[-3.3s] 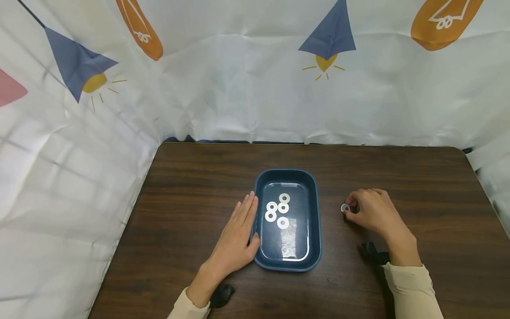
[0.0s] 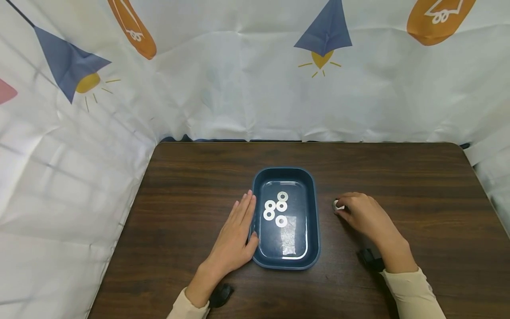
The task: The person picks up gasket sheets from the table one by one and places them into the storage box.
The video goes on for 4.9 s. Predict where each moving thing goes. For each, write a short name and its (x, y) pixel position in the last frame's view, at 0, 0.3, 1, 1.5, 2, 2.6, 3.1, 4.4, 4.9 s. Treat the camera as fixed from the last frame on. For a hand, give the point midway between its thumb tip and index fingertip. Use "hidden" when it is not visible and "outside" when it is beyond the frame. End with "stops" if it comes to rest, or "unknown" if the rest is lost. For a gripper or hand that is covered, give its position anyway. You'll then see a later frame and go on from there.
silver ring gasket: (338, 205) (338, 207) (335, 207) (332, 206) (320, 203) (305, 203) (295, 202) (287, 208) (287, 208)
right hand: (331, 212) (332, 213) (329, 210) (325, 210) (312, 207) (294, 208) (284, 207) (303, 203) (339, 203)

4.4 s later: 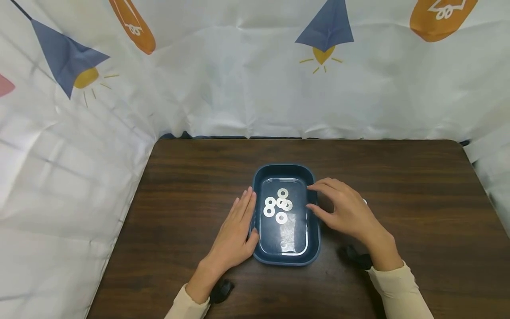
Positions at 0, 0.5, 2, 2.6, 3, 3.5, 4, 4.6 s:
silver ring gasket: (363, 203) (363, 203) (360, 204) (360, 203) (360, 204) (358, 206) (354, 204) (343, 202)
right hand: (304, 201) (339, 201) (357, 209) (356, 207) (353, 207) (352, 209) (349, 207) (338, 205)

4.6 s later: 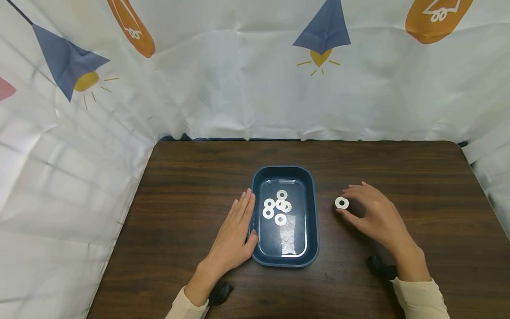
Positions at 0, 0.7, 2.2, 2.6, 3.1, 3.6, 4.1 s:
silver ring gasket: (342, 203) (327, 204) (296, 197) (290, 192) (281, 187) (273, 183) (269, 182)
right hand: (337, 206) (322, 208) (289, 203) (282, 197) (273, 189) (265, 186) (260, 185)

